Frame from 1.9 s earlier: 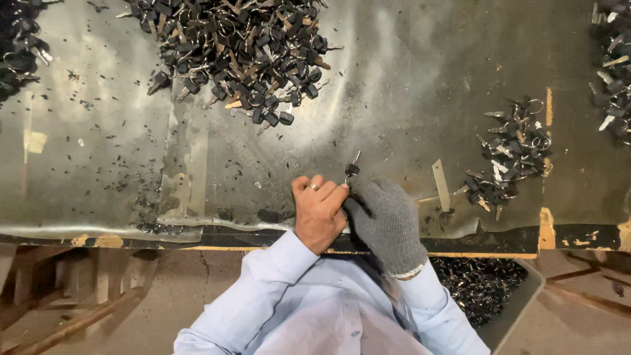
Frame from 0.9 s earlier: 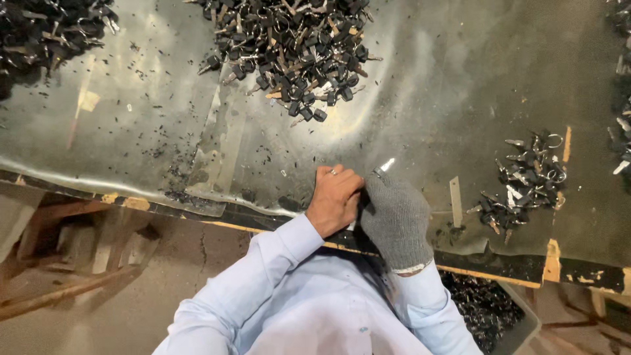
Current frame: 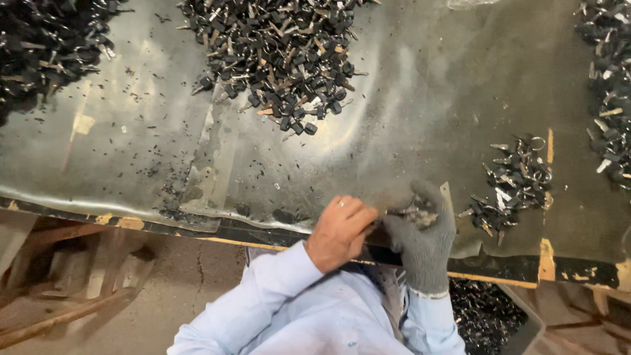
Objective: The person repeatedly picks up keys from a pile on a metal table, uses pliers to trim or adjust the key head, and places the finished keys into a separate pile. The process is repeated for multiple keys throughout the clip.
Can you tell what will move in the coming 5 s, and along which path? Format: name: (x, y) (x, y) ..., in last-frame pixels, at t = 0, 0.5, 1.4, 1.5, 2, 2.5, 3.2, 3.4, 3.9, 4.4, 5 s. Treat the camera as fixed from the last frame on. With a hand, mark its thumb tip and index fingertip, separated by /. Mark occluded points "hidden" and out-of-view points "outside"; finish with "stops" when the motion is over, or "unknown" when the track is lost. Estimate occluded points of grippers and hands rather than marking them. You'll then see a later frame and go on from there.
small metal trimming tool: (418, 212) (405, 250) (388, 247) (386, 247) (391, 264) (401, 279) (440, 302) (438, 301) (441, 272) (436, 266) hidden
black-headed keys on a ring: (383, 216) (387, 223) (381, 223) (381, 219) (380, 236) (372, 246) hidden hidden hidden hidden hidden
black-headed keys on a ring: hidden hidden hidden hidden hidden hidden (540, 210) (496, 224) (386, 260) (412, 235) (404, 243)
left hand: (366, 230)/(374, 217) (373, 238)/(378, 230) (368, 235)/(378, 228) (365, 229)/(376, 217) (358, 247)/(365, 238) (357, 271)/(371, 252) (539, 215)/(543, 216) (451, 216)/(460, 213) (385, 277)/(393, 269) (395, 251)/(407, 239) (382, 258)/(395, 248)
right hand: (391, 216)/(417, 186) (398, 253)/(410, 234) (381, 247)/(385, 236) (384, 255)/(391, 242) (384, 269)/(386, 252) (405, 281)/(403, 259) (416, 307)/(448, 281) (412, 306)/(448, 281) (427, 273)/(439, 250) (423, 271)/(443, 248) (401, 269)/(405, 252)

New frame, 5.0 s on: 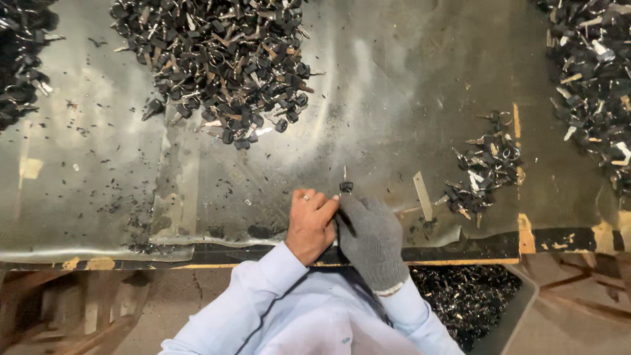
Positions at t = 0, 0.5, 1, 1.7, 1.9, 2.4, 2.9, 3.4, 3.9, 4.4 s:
small metal trimming tool: hidden hidden (357, 214) (356, 209) (358, 202) (351, 207) (344, 212) (338, 218) (363, 219) (362, 227)
black-headed keys on a ring: (344, 191) (351, 193) (354, 191) (355, 188) (354, 185) (357, 189) (355, 191) (338, 200) (343, 202) (340, 194)
left hand: (329, 213)/(339, 200) (337, 213)/(345, 207) (341, 207)/(345, 202) (338, 205)/(346, 200) (336, 199)/(345, 189) (341, 209)/(343, 185) (338, 224)/(336, 190) (326, 218)/(323, 196) (334, 230)/(349, 206) (331, 212)/(335, 203)
right hand: (342, 216)/(342, 198) (350, 216)/(350, 201) (351, 212)/(354, 195) (354, 210)/(354, 195) (356, 208)/(358, 189) (353, 215)/(355, 200) (352, 214)/(355, 203) (341, 231)/(345, 214) (363, 227)/(362, 206) (354, 229)/(362, 214)

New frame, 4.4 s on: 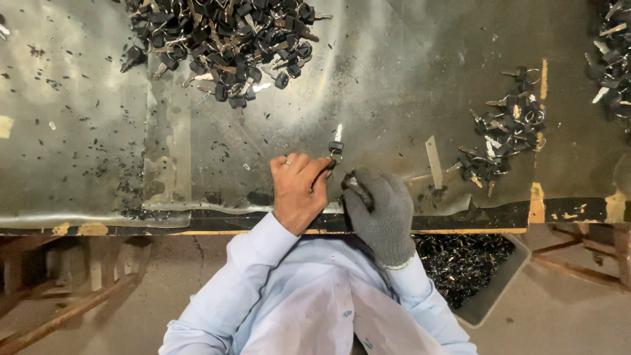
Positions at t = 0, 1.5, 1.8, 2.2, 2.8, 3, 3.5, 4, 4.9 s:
small metal trimming tool: (357, 188) (424, 216) (418, 221) (410, 214) (418, 214) (398, 228) (389, 203) (379, 187) (386, 197)
black-headed keys on a ring: hidden hidden (519, 116) (389, 220) (334, 180) (382, 229) (365, 163) (367, 164) (369, 150)
left hand: (326, 173)/(330, 164) (469, 136)/(514, 108) (497, 148)/(511, 133) (401, 224)/(390, 208) (335, 190)/(332, 182) (376, 241)/(388, 228) (365, 178)/(364, 170) (357, 183)/(366, 180) (353, 168)/(355, 141)
right hand: (349, 191)/(357, 175) (413, 223)/(430, 194) (404, 222)/(428, 197) (382, 220)/(406, 191) (389, 221)/(406, 194) (380, 234)/(387, 198) (382, 204)/(392, 182) (376, 186)/(377, 170) (384, 200)/(390, 182)

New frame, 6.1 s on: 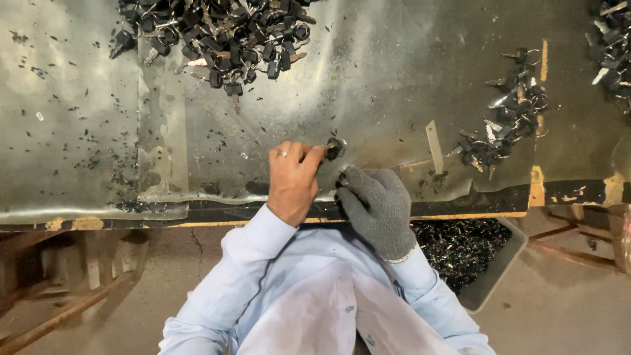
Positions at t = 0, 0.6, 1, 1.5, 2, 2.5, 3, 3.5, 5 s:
small metal trimming tool: (344, 181) (387, 161) (381, 176) (391, 174) (356, 168) (358, 161) (421, 203) (414, 203) (375, 161)
black-headed keys on a ring: (333, 149) (345, 160) (342, 162) (362, 168) (350, 144) (351, 141) hidden hidden hidden
black-headed keys on a ring: hidden hidden hidden hidden hidden hidden hidden (383, 121) (365, 138)
left hand: (317, 163)/(323, 148) (327, 161)/(343, 145) (324, 173)/(333, 158) (342, 178)/(351, 161) (340, 164)/(340, 137) (340, 166)/(345, 138) (460, 138)/(470, 108) (368, 127)/(374, 113) (347, 154)/(351, 146)
right hand: (343, 190)/(347, 172) (388, 165)/(394, 150) (368, 197)/(382, 160) (371, 177)/(386, 143) (354, 174)/(360, 157) (370, 168)/(368, 156) (391, 210)/(422, 183) (386, 212)/(416, 183) (365, 160)/(374, 141)

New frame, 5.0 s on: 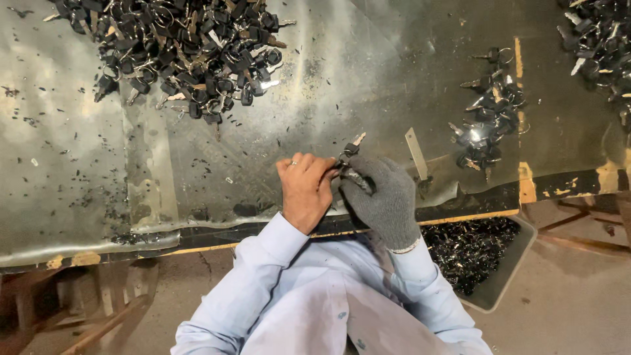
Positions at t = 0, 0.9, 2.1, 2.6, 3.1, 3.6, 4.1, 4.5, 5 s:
small metal trimming tool: (356, 178) (350, 196) (326, 181) (329, 184) (330, 179) (331, 185) (343, 187) (357, 205) (361, 163)
black-headed keys on a ring: (346, 157) (343, 152) (331, 161) (331, 163) (333, 164) (336, 166) (335, 167) (344, 196) (327, 152)
left hand: (332, 172)/(334, 165) (322, 167)/(322, 136) (319, 188)/(318, 159) (319, 191)/(309, 163) (322, 194)/(319, 166) (324, 187)/(318, 165) (327, 187)/(321, 165) (330, 204)/(322, 179) (318, 171)/(323, 150)
right hand: (346, 178)/(353, 159) (351, 201)/(354, 181) (330, 187)/(330, 170) (333, 187)/(333, 172) (334, 187)/(333, 174) (334, 192)/(337, 175) (339, 188)/(338, 173) (339, 211)/(350, 168) (355, 170)/(367, 141)

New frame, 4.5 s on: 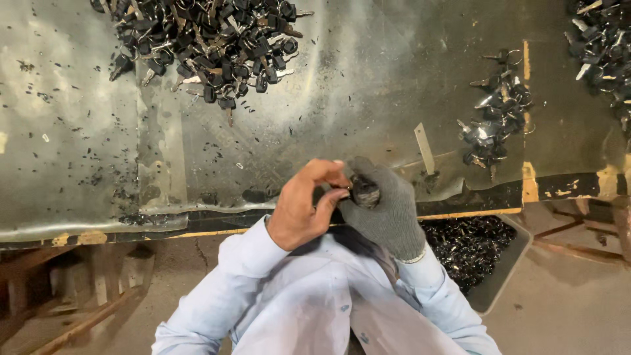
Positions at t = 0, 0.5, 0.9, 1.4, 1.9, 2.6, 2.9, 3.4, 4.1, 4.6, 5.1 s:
small metal trimming tool: (366, 193) (371, 152) (344, 167) (347, 163) (370, 179) (376, 185) (396, 182) (386, 193) (405, 157) (362, 169) (364, 163)
black-headed keys on a ring: (353, 184) (337, 142) (335, 149) (336, 149) (293, 94) (281, 88) stops
black-headed keys on a ring: hidden hidden hidden hidden hidden (355, 168) (358, 162) (343, 162) (370, 145) (355, 147) (353, 142)
black-headed keys on a ring: hidden hidden hidden hidden hidden (348, 161) (342, 159) (307, 164) (494, 81) stops
left hand: (340, 191)/(334, 164) (327, 160)/(333, 139) (321, 167)/(326, 158) (319, 168)/(328, 163) (282, 96)/(273, 60) (346, 180)/(351, 132) (341, 171)/(347, 132) (297, 189)/(311, 159) (349, 167)/(363, 151) (337, 167)/(343, 158) (332, 160)/(337, 144)
right hand: (348, 198)/(360, 156) (364, 159)/(378, 131) (340, 171)/(343, 151) (341, 168)/(340, 149) (359, 184)/(370, 154) (360, 189)/(373, 162) (376, 189)/(390, 162) (360, 207)/(368, 169) (389, 157)/(406, 140) (354, 170)/(361, 148) (354, 165)/(358, 144)

